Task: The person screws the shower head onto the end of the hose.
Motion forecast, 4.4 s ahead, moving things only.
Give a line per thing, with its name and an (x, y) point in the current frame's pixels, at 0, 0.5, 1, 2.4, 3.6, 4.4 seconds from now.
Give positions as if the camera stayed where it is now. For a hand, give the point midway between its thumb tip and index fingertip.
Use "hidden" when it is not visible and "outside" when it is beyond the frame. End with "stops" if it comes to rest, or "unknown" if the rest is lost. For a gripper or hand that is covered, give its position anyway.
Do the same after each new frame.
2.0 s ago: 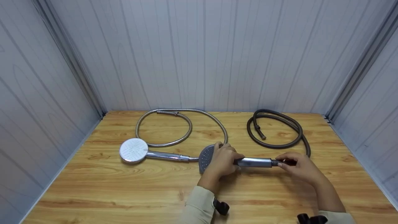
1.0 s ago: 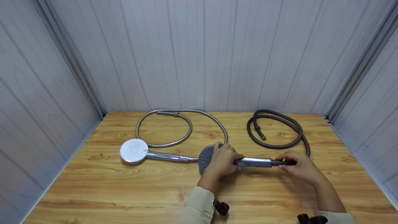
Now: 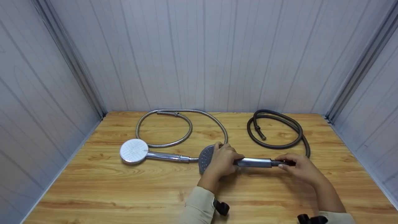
dark gray shower head: (241, 162) (242, 163) (242, 164) (253, 166) (260, 160) (263, 161)
left hand: (239, 161) (240, 163) (242, 163) (252, 164) (258, 159) (261, 160)
right hand: (274, 162) (275, 162) (276, 162) (285, 167) (292, 164) (294, 166)

